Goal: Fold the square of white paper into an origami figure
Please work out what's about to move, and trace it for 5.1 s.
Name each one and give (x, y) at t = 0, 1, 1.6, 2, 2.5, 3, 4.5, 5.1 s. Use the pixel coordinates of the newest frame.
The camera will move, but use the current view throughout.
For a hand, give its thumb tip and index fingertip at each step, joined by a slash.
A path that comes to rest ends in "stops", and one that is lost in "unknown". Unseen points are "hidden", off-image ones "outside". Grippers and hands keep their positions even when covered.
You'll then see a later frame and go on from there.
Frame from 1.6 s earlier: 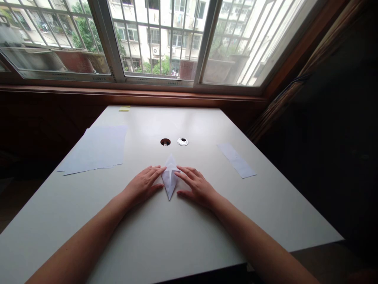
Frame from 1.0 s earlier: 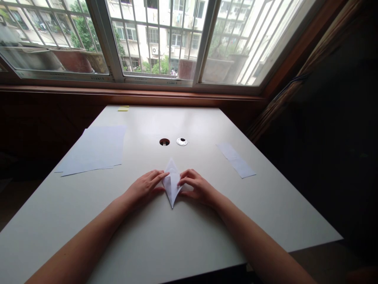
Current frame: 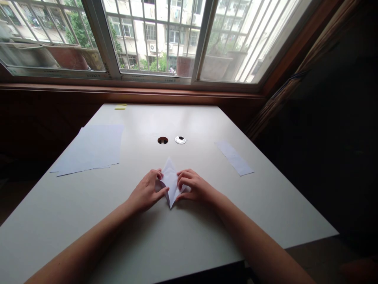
left hand: (167, 188)/(162, 181) (167, 200)/(163, 191) (167, 205)/(164, 191) (168, 203)/(163, 192) (165, 205)/(162, 191) (164, 203)/(162, 192) stops
right hand: (177, 202)/(181, 191) (178, 199)/(181, 191) (174, 207)/(174, 189) (173, 202)/(175, 189) (172, 210)/(173, 196) (171, 208)/(172, 194) (173, 207)/(175, 198) (176, 203)/(175, 203)

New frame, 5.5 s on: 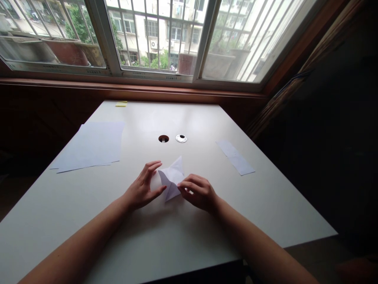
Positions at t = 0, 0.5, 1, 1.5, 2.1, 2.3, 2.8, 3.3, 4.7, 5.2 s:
folded white origami paper: (172, 177) (177, 174) (176, 175) (178, 177) (182, 175) (182, 176) (183, 173) (184, 175) stops
left hand: (164, 187)/(164, 165) (163, 181)/(167, 175) (167, 190)/(173, 176) (165, 188)/(170, 186) (166, 189)/(173, 187) (166, 190)/(174, 188) (165, 187)/(173, 185) (166, 189)/(171, 184) (167, 185)/(168, 185) (166, 186)/(167, 186)
right hand: (182, 190)/(179, 189) (192, 177)/(192, 177) (187, 181)/(187, 180) (192, 176)/(193, 178) (193, 171)/(197, 166) (191, 170)/(195, 154) (198, 163)/(193, 153) (189, 164)/(186, 160) (181, 173)/(187, 169) (191, 168)/(196, 173)

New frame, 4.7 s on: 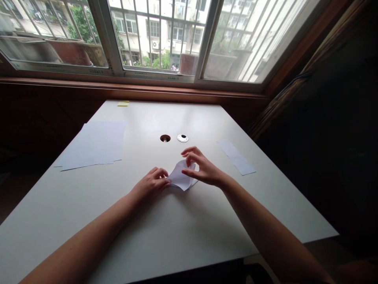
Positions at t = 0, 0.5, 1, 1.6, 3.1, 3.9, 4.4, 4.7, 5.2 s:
left hand: (169, 184)/(170, 184) (168, 185)/(170, 184) (169, 185)/(171, 184) (167, 187)/(175, 185) (170, 186)/(172, 187) (171, 187)/(175, 173) (174, 187)/(175, 185) stops
right hand: (184, 172)/(189, 168) (194, 167)/(199, 172) (192, 185)/(197, 179) (189, 185)/(191, 186) (181, 185)/(189, 157) (187, 188)/(184, 166) (187, 189)/(185, 166) (185, 186)/(183, 167) (183, 184)/(179, 182)

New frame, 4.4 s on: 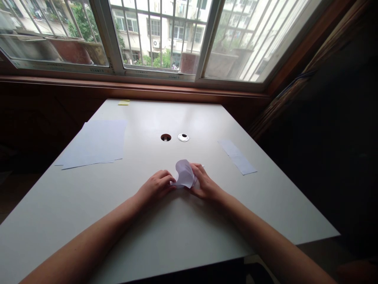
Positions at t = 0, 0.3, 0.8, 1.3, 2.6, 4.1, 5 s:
left hand: (175, 186)/(175, 184) (174, 186)/(175, 185) (174, 186)/(174, 187) (172, 188)/(175, 189) (169, 192)/(180, 188) (171, 188)/(174, 188) (163, 170)/(166, 167)
right hand: (188, 188)/(186, 165) (185, 185)/(184, 166) (184, 183)/(180, 182) (186, 178)/(182, 178) (188, 171)/(185, 165) (188, 179)/(186, 167) (182, 164)/(180, 166)

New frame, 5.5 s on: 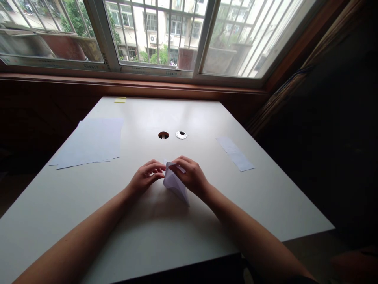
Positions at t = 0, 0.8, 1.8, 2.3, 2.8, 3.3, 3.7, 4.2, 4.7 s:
folded white origami paper: (175, 181) (174, 186) (176, 187) (177, 187) (168, 171) (163, 170) (160, 171) (161, 171) (158, 172)
left hand: (164, 174)/(167, 169) (165, 174)/(167, 172) (164, 173)/(165, 171) (164, 174)/(166, 173) (156, 166)/(154, 166) (154, 164)/(151, 168) (154, 162)/(151, 160) (161, 172)/(169, 166) (152, 166)/(149, 166)
right hand: (172, 167)/(170, 169) (170, 168)/(172, 170) (168, 170)/(173, 169) (166, 174)/(170, 169) (174, 187)/(179, 164) (174, 179)/(174, 170) (171, 180)/(168, 178) (172, 180)/(167, 177) (175, 178)/(170, 176)

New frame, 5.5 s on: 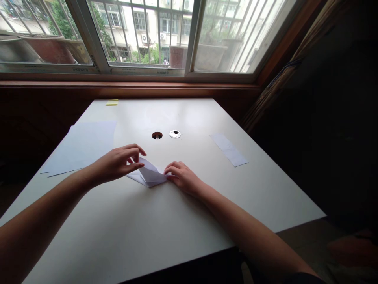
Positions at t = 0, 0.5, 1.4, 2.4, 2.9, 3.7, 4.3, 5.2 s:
left hand: (143, 165)/(145, 161) (142, 168)/(146, 162) (138, 171)/(144, 168) (138, 161)/(141, 163) (141, 156)/(136, 149) (140, 156)/(143, 156) (144, 160)/(141, 150) (142, 159)/(143, 149)
right hand: (168, 177)/(165, 176) (168, 178)/(164, 176) (170, 182)/(153, 175) (161, 197)/(154, 180) (161, 201)/(154, 180) (163, 193)/(156, 180) (165, 188)/(156, 183) (160, 196)/(154, 181)

